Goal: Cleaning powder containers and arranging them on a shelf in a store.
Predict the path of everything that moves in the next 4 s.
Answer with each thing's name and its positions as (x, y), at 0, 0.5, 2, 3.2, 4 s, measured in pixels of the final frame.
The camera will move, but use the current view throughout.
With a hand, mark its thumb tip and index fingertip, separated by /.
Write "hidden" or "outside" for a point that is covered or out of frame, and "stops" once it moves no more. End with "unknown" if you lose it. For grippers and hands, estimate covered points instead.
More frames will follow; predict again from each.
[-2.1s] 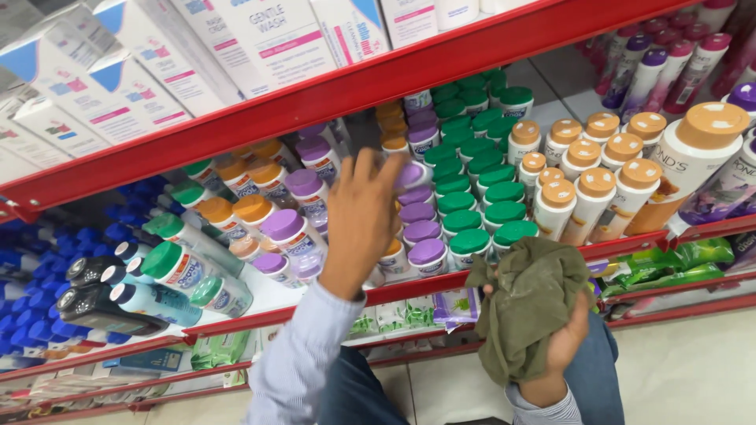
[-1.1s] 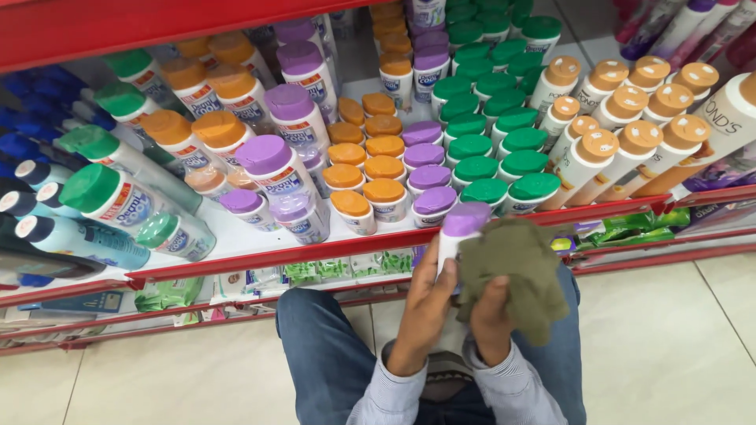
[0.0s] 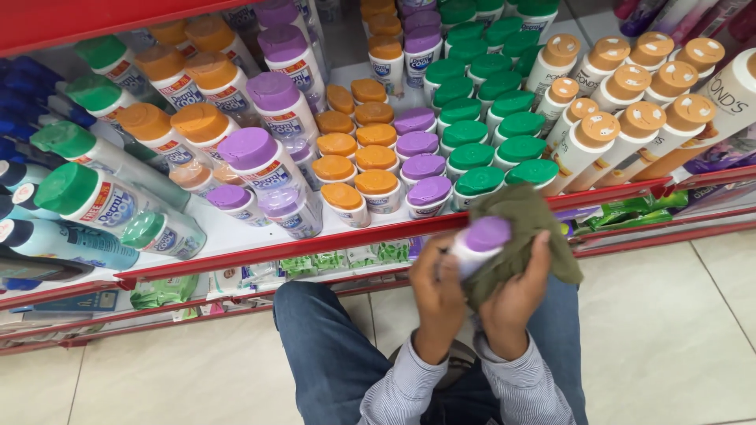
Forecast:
olive green cloth: (527, 236) (530, 239) (525, 255) (529, 255) (516, 255)
small purple-capped powder container: (478, 246) (474, 243) (438, 270) (428, 252) (456, 244)
left hand: (468, 258)/(470, 237) (485, 267)/(445, 226) (471, 272)/(444, 246) (445, 257)/(427, 243) (482, 270)/(416, 216)
right hand: (550, 240)/(526, 212) (544, 249)/(524, 214) (495, 242)/(530, 221) (492, 254)/(542, 211) (523, 260)/(519, 226)

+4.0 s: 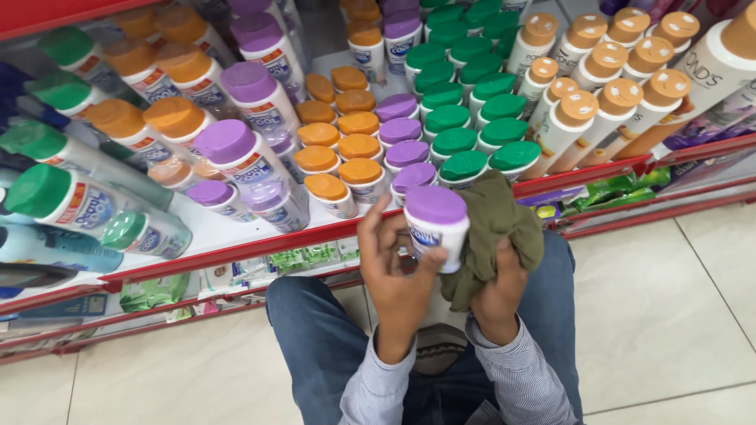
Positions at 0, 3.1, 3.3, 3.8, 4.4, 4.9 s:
olive green cloth: (496, 234) hidden (621, 246) (511, 225) (504, 208) (502, 247)
small purple-capped powder container: (436, 227) (398, 85) stops
small purple-capped powder container: (403, 39) outside outside (449, 223) (439, 249) (414, 243)
left hand: (459, 250)/(392, 201) outside (468, 8)/outside (449, 226)/(411, 206) (455, 285)/(440, 212) (442, 274)/(425, 209)

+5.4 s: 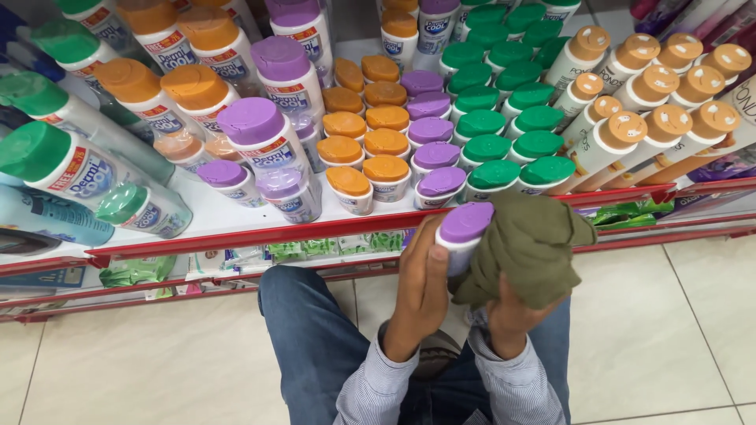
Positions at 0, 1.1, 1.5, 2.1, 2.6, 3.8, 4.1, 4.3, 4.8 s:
olive green cloth: (526, 248) (537, 244) (540, 239) (545, 251) (547, 251) (555, 253) (557, 251) (561, 255) (559, 248)
small purple-capped powder container: (462, 237) (476, 253) (491, 248) (502, 45) (455, 41) (422, 59) stops
small orange-capped powder container: (399, 39) (399, 39) (399, 39) hidden hidden hidden (455, 4) (494, 9) (474, 200)
left hand: (443, 246)/(458, 217) (480, 296)/(467, 214) (501, 273)/(466, 218) (508, 67)/(543, 6) (461, 53)/(467, 11) (418, 12)/outside (429, 14)/outside (482, 34)/outside (487, 221)/(469, 181)
right hand: (506, 263)/(537, 241) (508, 269)/(522, 243) (543, 258)/(543, 228) (582, 258)/(589, 225) (582, 262)/(591, 233) (598, 265)/(598, 231) (598, 265)/(599, 231) (599, 268)/(601, 232) (573, 278)/(597, 234)

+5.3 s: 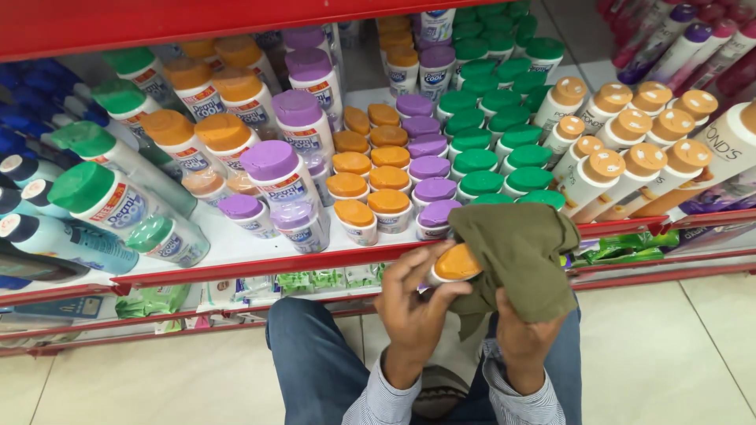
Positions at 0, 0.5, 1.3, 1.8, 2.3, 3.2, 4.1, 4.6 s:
olive green cloth: (517, 260) (500, 252) (530, 233) (567, 251) outside (687, 330) (688, 348) (606, 345)
small orange-capped powder container: (452, 267) (472, 293) (504, 260) (552, 296) (644, 334) (632, 314) (603, 317) (587, 311)
left hand: (466, 281)/(426, 255) (444, 270)/(461, 255) (502, 300)/(485, 246) (521, 284)/(520, 258) (672, 371)/(651, 309) (670, 333)/(671, 306) (613, 344)/(607, 321) (626, 355)/(593, 273)
right hand: (499, 286)/(520, 260) (508, 290)/(507, 253) (547, 270)/(541, 230) (588, 291)/(591, 249) (711, 350)/(721, 333) (691, 370)/(709, 358) (645, 368)/(669, 336) (580, 348)/(617, 329)

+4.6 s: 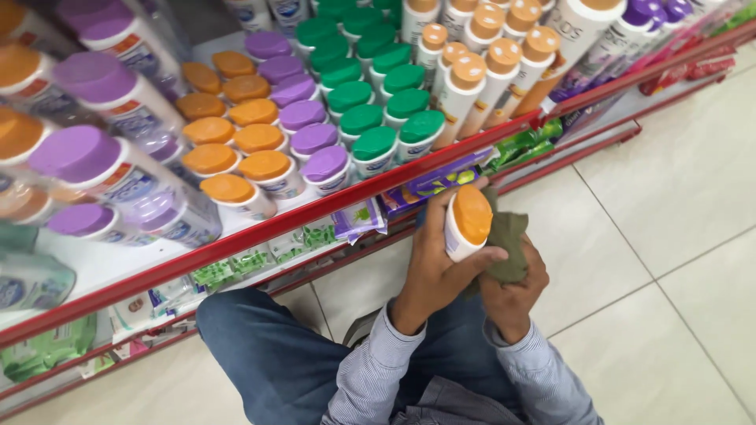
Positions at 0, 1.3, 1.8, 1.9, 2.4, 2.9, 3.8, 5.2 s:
olive green cloth: (504, 246) (380, 192) (410, 199) (417, 199) (428, 202) (426, 204) (424, 213) (476, 216)
small orange-capped powder container: (467, 224) (326, 228) (269, 156) (242, 109) outside (262, 6) (271, 17) (267, 24)
left hand: (507, 254)/(469, 185) (361, 239)/(287, 182) (306, 156)/(235, 122) (282, 119)/(217, 75) (246, 27)/outside outside (262, 20)/outside (282, 65)/(267, 43)
right hand: (484, 256)/(511, 228) (374, 232)/(381, 205) (449, 222)/(451, 171) (455, 223)/(459, 175) (465, 231)/(471, 195) (439, 234)/(471, 223) (462, 242)/(458, 210) (460, 254)/(528, 235)

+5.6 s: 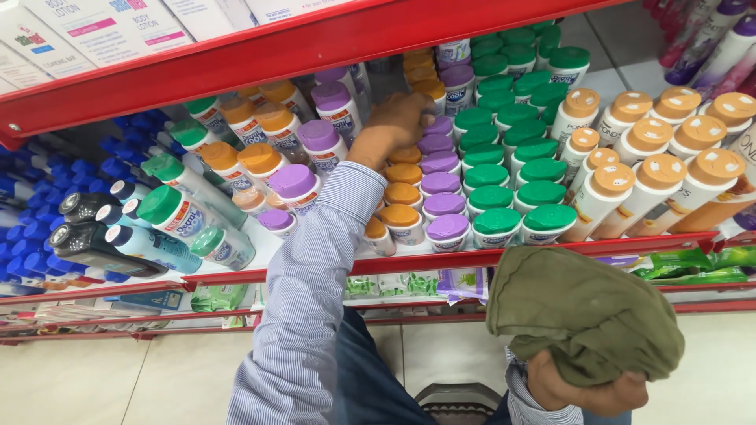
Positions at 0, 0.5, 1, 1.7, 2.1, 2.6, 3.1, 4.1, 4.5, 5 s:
olive green cloth: (582, 314) (584, 314) (526, 297) (474, 267) (467, 251) (456, 271) (459, 266) (475, 267) (460, 273) (441, 278)
small orange-capped powder container: (377, 236) (377, 236) (377, 229) (377, 220) (407, 246) (436, 285) (424, 278) (448, 270) (436, 278) (409, 279)
left hand: (428, 122)/(430, 111) (401, 118)/(406, 114) (389, 214)/(397, 191) (395, 229)/(351, 209) (402, 252)/(370, 228) (446, 300)/(426, 256) (433, 303)/(413, 244) (418, 279)/(443, 250) (399, 267)/(424, 242) (399, 298)/(391, 239)
right hand: (557, 347)/(639, 369) (570, 347)/(639, 368) (537, 323)/(576, 331) (503, 292)/(513, 245) (462, 290)/(491, 248) (444, 297)/(466, 279) (444, 302)/(460, 275) (452, 287)/(471, 268) (445, 291)/(461, 264) (431, 306)/(447, 273)

